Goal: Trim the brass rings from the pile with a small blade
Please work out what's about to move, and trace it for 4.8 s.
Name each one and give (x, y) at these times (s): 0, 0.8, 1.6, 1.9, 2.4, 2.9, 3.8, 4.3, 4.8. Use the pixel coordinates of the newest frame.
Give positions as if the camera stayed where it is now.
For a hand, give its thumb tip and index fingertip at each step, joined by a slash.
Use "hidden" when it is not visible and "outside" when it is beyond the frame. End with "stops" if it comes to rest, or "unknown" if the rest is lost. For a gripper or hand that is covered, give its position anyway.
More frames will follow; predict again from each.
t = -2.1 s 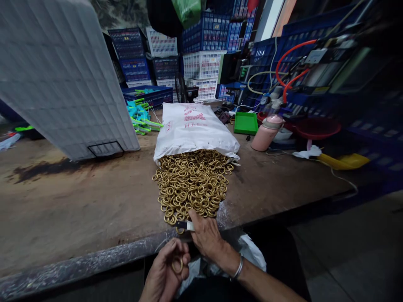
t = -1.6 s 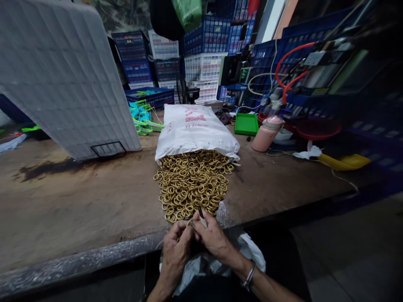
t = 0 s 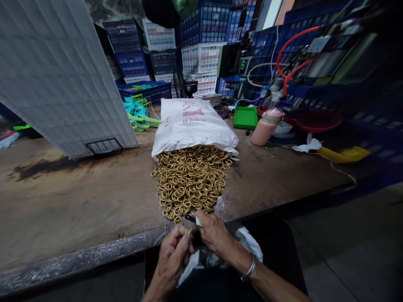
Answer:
small blade with white handle: (195, 221) (184, 211) (199, 212) (199, 215) (196, 220) (190, 226) (194, 222) (182, 213) (190, 220)
handful of brass rings: hidden (168, 244) hidden hidden hidden hidden hidden (161, 254) hidden
brass ring: (190, 232) (170, 237) hidden hidden hidden hidden hidden hidden hidden
brass ring: hidden (178, 220) (187, 218) (187, 220) (185, 224) (185, 232) (187, 252) hidden hidden
left hand: (191, 232)/(190, 244) (170, 222)/(174, 227) (187, 218)/(185, 224) (186, 220)/(187, 232) (181, 222)/(184, 230) (182, 225)/(184, 229) (180, 250)/(186, 261) (162, 234)/(167, 229) (180, 221)/(181, 223)
right hand: (203, 229)/(195, 223) (195, 214)/(187, 209) (189, 213)/(192, 220) (188, 216)/(191, 222) (194, 221)/(190, 223) (200, 231)/(190, 226) (202, 227)/(193, 224) (192, 217)/(184, 209) (189, 222)/(182, 218)

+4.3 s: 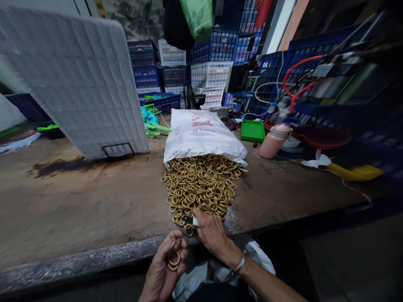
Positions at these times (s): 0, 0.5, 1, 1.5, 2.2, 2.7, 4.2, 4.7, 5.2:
small blade with white handle: (192, 221) (201, 227) (206, 226) (204, 227) (200, 226) (190, 232) (206, 222) (204, 227) (198, 228)
handful of brass rings: (174, 259) hidden hidden hidden hidden (157, 259) hidden hidden hidden
brass ring: (189, 230) (193, 227) (195, 228) (195, 230) (192, 240) hidden hidden hidden hidden
brass ring: hidden hidden hidden hidden hidden hidden (196, 226) (196, 227) (193, 237)
left hand: (175, 239)/(179, 235) (193, 227)/(193, 230) (197, 230)/(198, 239) (192, 230)/(193, 238) (191, 241)/(188, 251) (158, 237)/(163, 236) (199, 228)/(199, 235) (194, 227)/(194, 236) (194, 236)/(192, 246)
right hand: (202, 226)/(193, 217) (200, 230)/(193, 225) (198, 223)/(201, 232) (202, 228)/(199, 232) (211, 238)/(201, 230) (195, 234)/(192, 227) (198, 220)/(202, 229) (205, 230)/(198, 228) (206, 237)/(199, 229)

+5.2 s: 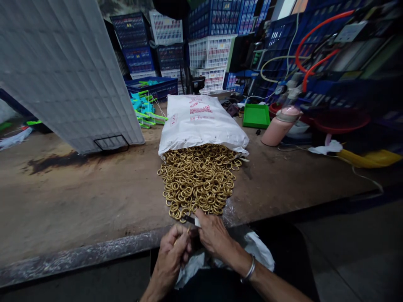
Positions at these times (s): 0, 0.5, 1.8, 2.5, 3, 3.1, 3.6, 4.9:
small blade with white handle: (195, 221) (184, 218) (199, 215) (203, 215) (197, 226) (197, 227) (203, 212) (204, 227)
handful of brass rings: hidden (169, 253) hidden hidden hidden hidden (187, 268) hidden
brass ring: hidden hidden (186, 217) (191, 220) (193, 233) (193, 236) (194, 249) hidden
left hand: (189, 232)/(188, 242) (172, 234)/(175, 236) (185, 215)/(187, 224) (192, 222)/(193, 230) (192, 223)/(191, 231) (192, 223)/(190, 231) (197, 246)/(197, 252) (201, 225)/(200, 227)
right hand: (203, 230)/(196, 222) (193, 221)/(187, 208) (190, 212)/(191, 220) (193, 214)/(194, 222) (204, 231)/(196, 228) (206, 233)/(196, 227) (212, 219)/(203, 208) (203, 227)/(199, 226)

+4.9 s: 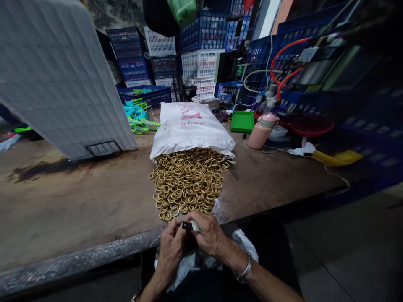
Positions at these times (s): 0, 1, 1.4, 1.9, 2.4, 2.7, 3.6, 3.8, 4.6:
small blade with white handle: (192, 226) (198, 220) (191, 218) (181, 215) (189, 215) (193, 216) (185, 222) (184, 216) (180, 192)
brass ring: hidden hidden hidden hidden (180, 216) (183, 218) (179, 227) (173, 229) hidden
left hand: (189, 223)/(188, 225) (187, 220)/(189, 228) (186, 226)/(186, 237) (173, 231)/(176, 228) (175, 217)/(178, 216) (183, 219)/(183, 226) (178, 225)/(179, 236) (172, 230)/(173, 240) (166, 217)/(169, 222)
right hand: (192, 226)/(187, 225) (197, 222)/(193, 225) (198, 227)/(192, 223) (191, 220)/(183, 205) (187, 217)/(184, 215) (184, 215)/(187, 220) (194, 229)/(185, 222) (194, 221)/(187, 216) (187, 196)/(184, 194)

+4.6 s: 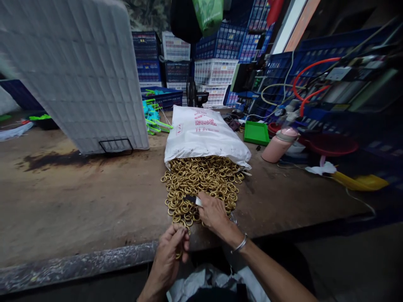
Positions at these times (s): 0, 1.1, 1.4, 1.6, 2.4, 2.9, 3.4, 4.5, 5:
small blade with white handle: (195, 200) (206, 215) (208, 212) (207, 210) (205, 221) (202, 222) (199, 222) (204, 222) (194, 232)
brass ring: hidden (196, 218) (197, 220) (197, 219) (198, 221) (196, 229) hidden hidden hidden
left hand: (185, 227)/(186, 232) (200, 223)/(204, 225) (199, 222)/(198, 228) (199, 221)/(197, 227) (199, 220)/(197, 227) (195, 227)/(194, 237) (183, 223)/(187, 231) (191, 230)/(192, 238) (191, 230)/(189, 236)
right hand: (203, 206)/(199, 203) (200, 216)/(204, 223) (204, 213)/(207, 222) (207, 213)/(204, 212) (207, 224)/(203, 226) (208, 232)/(201, 226) (191, 224)/(190, 233) (196, 220)/(197, 232) (202, 241)/(193, 236)

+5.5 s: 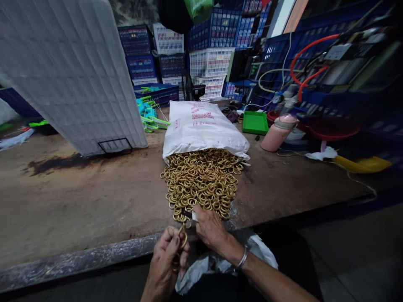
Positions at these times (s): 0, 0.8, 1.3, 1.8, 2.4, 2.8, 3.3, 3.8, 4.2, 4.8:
small blade with white handle: (191, 216) (191, 203) (202, 208) (206, 205) (197, 220) (194, 224) (200, 189) (209, 186) (217, 187) (216, 194)
handful of brass rings: (176, 261) (175, 233) hidden hidden hidden hidden (191, 251) (194, 243) hidden hidden
brass ring: hidden hidden (192, 213) (196, 215) (192, 220) (193, 225) (196, 233) hidden hidden hidden
left hand: (181, 231)/(180, 240) (180, 215)/(181, 218) (193, 214)/(192, 217) (194, 215)/(194, 224) (193, 215)/(191, 220) (190, 223)/(189, 232) (196, 227)/(199, 237) (199, 222)/(201, 231) (197, 193)/(197, 195) (199, 201)/(199, 207)
right hand: (201, 221)/(194, 217) (198, 208)/(192, 204) (194, 208)/(195, 215) (198, 209)/(198, 214) (206, 226)/(197, 223) (208, 224)/(199, 219) (206, 193)/(203, 189) (210, 188)/(207, 190) (208, 187)/(209, 194) (204, 195)/(203, 196)

